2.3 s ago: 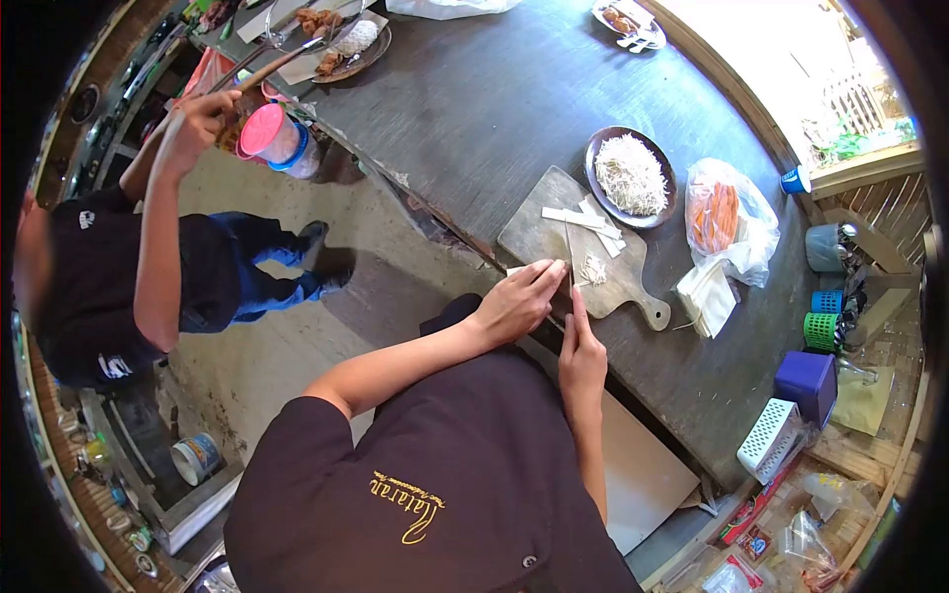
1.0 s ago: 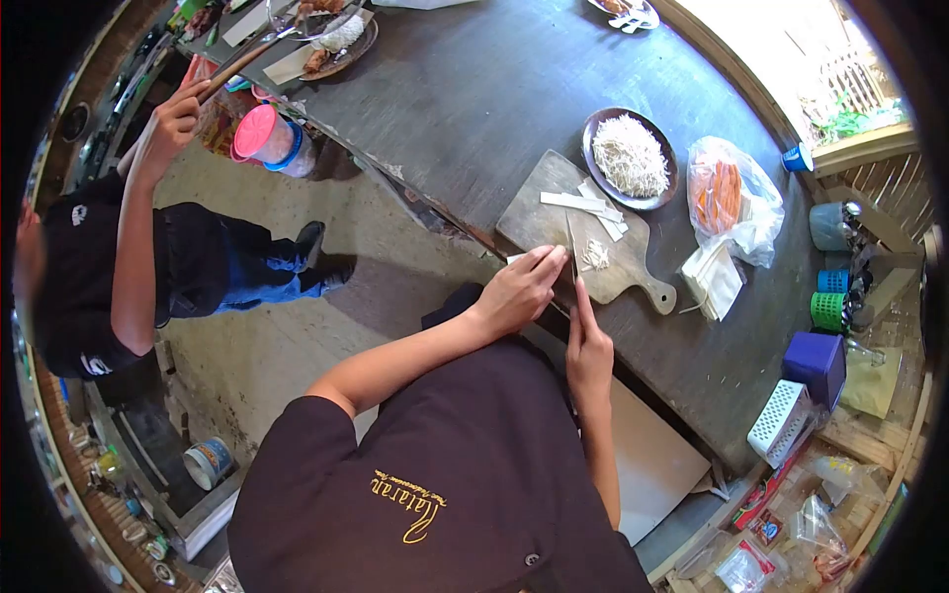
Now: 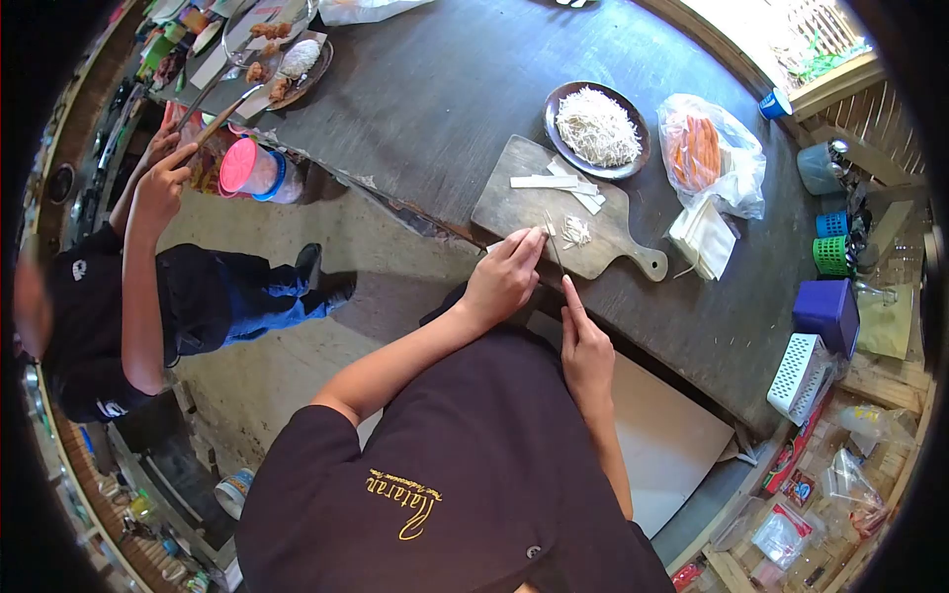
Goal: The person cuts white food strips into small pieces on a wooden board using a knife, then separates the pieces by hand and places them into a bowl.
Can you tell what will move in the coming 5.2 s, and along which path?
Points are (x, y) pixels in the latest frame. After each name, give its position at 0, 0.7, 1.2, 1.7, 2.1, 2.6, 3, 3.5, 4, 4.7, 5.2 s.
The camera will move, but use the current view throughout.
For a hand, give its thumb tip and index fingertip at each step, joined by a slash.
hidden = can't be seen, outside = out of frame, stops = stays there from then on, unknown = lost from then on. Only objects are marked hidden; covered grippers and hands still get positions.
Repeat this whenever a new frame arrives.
small kitchen knife: (556, 251) (553, 246) (553, 249) (553, 245) (550, 229) (552, 222) (549, 239) (554, 249) (554, 251) (544, 224) (548, 228)
left hand: (532, 273)/(542, 233) (527, 270)/(541, 234) (526, 268)/(543, 234) (523, 267)/(542, 234) (524, 267)/(541, 233) (524, 267)/(542, 234) (525, 266)/(541, 234) (517, 259)/(539, 234) stops
right hand: (563, 311)/(568, 274) (562, 304)/(566, 267) (560, 311)/(565, 274) (561, 307)/(565, 271) (558, 289)/(560, 254) (559, 277)/(561, 242) (556, 295)/(558, 259) (558, 308)/(562, 271) (561, 308)/(562, 272) (553, 284)/(558, 246) (555, 288)/(559, 251)

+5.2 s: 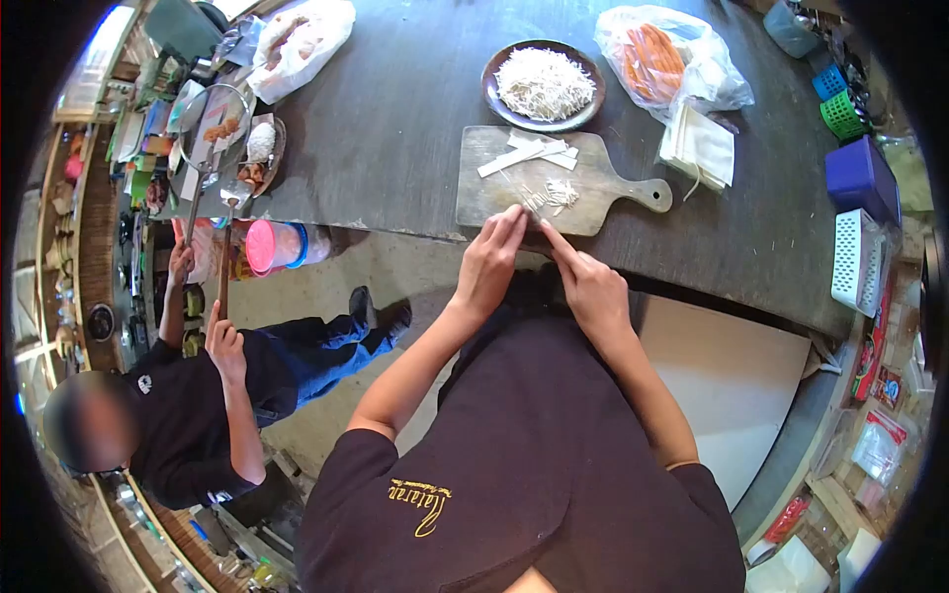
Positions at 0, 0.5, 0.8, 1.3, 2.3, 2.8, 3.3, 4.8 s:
small kitchen knife: (525, 203) (525, 207) (529, 213) (536, 221) (522, 205) stops
right hand: (557, 258)/(544, 221) (554, 257)/(543, 220) (559, 268)/(547, 231) (568, 279)/(556, 242) (554, 255)/(542, 219) stops

